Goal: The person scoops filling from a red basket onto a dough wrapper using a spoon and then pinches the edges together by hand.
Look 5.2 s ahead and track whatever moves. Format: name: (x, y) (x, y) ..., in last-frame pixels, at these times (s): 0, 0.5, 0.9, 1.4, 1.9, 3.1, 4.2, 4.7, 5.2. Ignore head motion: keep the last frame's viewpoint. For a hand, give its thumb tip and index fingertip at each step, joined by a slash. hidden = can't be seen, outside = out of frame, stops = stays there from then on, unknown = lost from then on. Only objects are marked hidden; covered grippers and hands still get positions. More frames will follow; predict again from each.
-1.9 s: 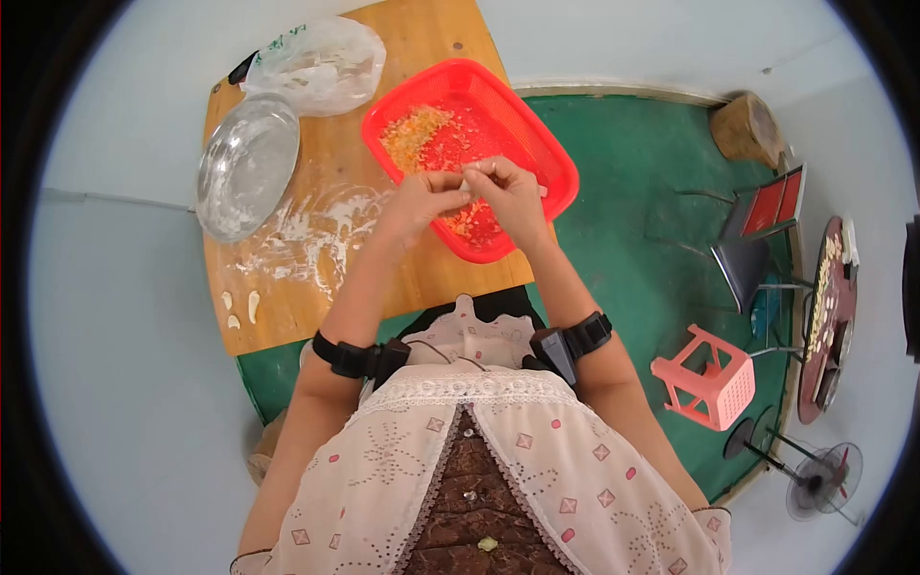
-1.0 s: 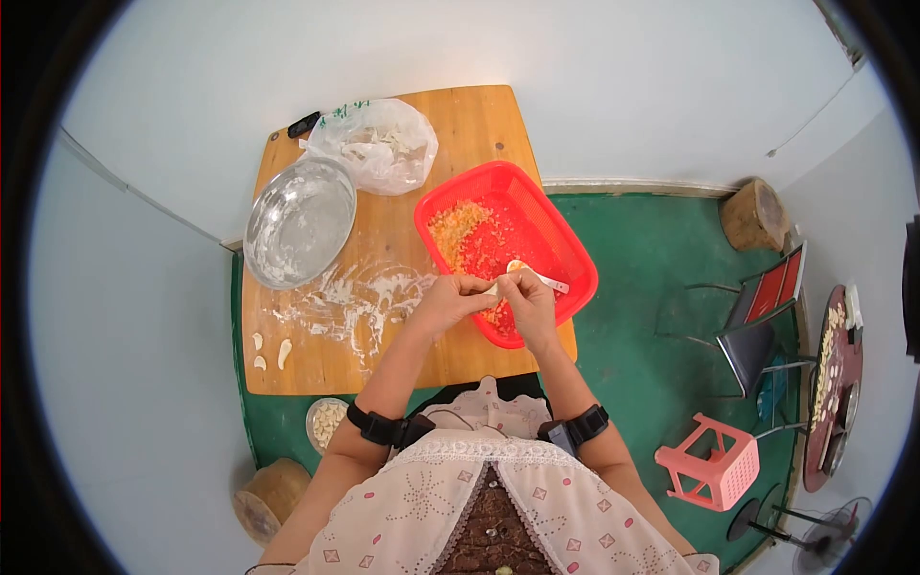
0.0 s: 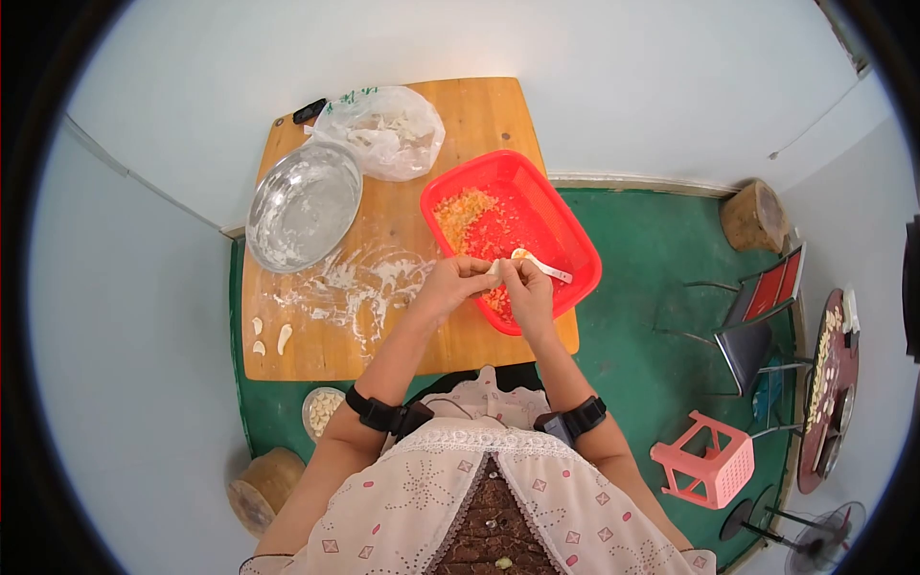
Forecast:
white filled dumpling: (496, 269) (493, 275) (488, 276) (483, 279) (484, 274) (478, 262) (489, 265) stops
left hand: (495, 275)/(498, 272) (492, 274)/(496, 271) (489, 281)/(492, 280) (486, 282)/(488, 282) (481, 273)/(486, 270) (473, 259)/(477, 255) (478, 259)/(479, 256) (478, 259)/(481, 256) (487, 264)/(492, 261)

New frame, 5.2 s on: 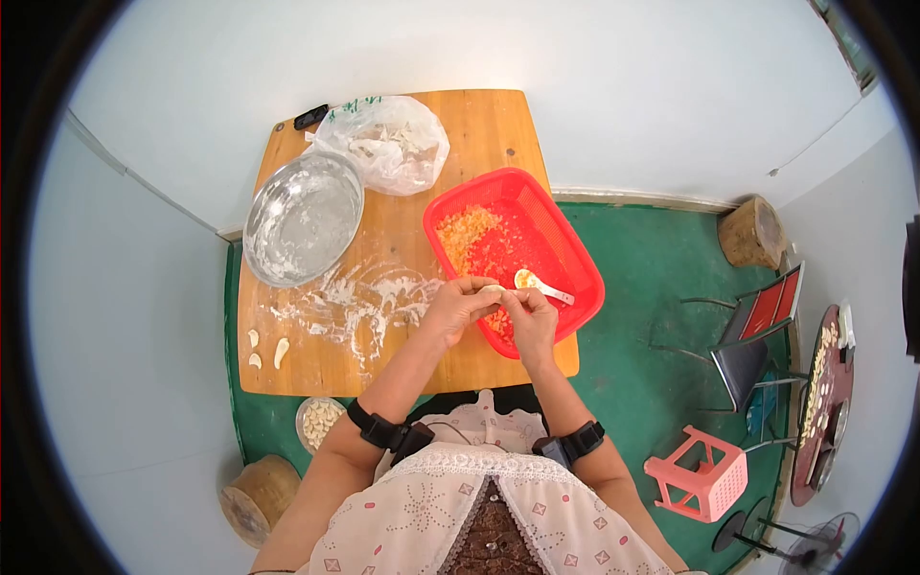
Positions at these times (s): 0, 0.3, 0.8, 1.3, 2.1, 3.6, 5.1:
left hand: (493, 291)/(498, 287) (491, 288)/(495, 284) (492, 292)/(496, 289) (491, 294)/(495, 289) (496, 306)/(500, 296) (500, 308)/(504, 289) (490, 274)/(489, 268)
right hand: (505, 296)/(505, 298) (514, 289)/(507, 292) (510, 288)/(504, 292) (508, 298)/(504, 303) (512, 293)/(506, 301) (500, 288)/(498, 296) (527, 261)/(510, 282)

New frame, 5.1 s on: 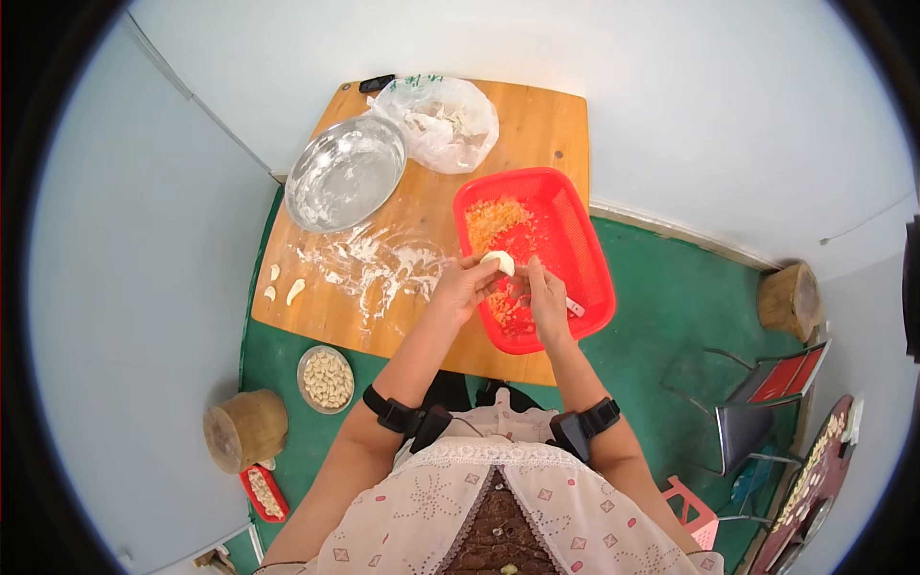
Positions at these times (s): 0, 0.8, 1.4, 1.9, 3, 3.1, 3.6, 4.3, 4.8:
white filled dumpling: (499, 262) (507, 261) (501, 259) (534, 260) (519, 265) stops
left hand: (496, 261)/(498, 255) (505, 262)/(510, 257) (492, 254)/(508, 260) (499, 256)/(512, 281) (511, 265)/(514, 260) (515, 267)/(518, 262) (510, 260)/(511, 256) (512, 256)/(515, 251) (518, 261)/(520, 257)
right hand: (534, 257)/(515, 274) (538, 261)/(516, 284) (526, 271)/(528, 267) (536, 258)/(532, 259) (531, 269)/(525, 280) (532, 269)/(527, 279) (532, 267)/(523, 284) stops

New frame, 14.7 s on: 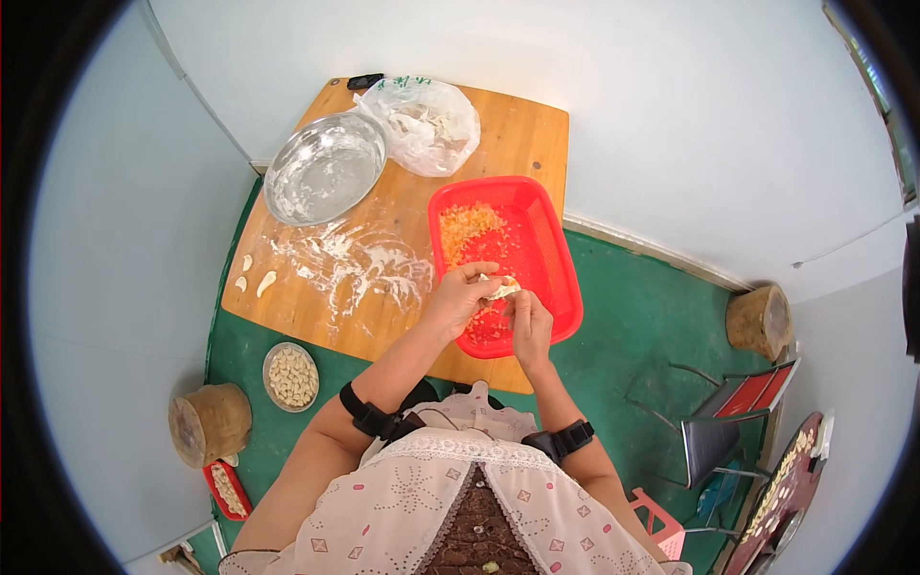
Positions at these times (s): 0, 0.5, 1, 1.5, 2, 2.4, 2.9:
left hand: (496, 280)/(498, 267) (504, 290)/(504, 272) (495, 283)/(493, 263) (501, 289)/(500, 265) (500, 293)/(504, 275) (491, 282)/(494, 274) (484, 292)/(488, 288)
right hand: (521, 291)/(511, 304) (514, 291)/(513, 300) (515, 293)/(508, 305) (516, 294)/(513, 307) (514, 293)/(512, 312) (509, 293)/(503, 300) (491, 306)/(498, 297)

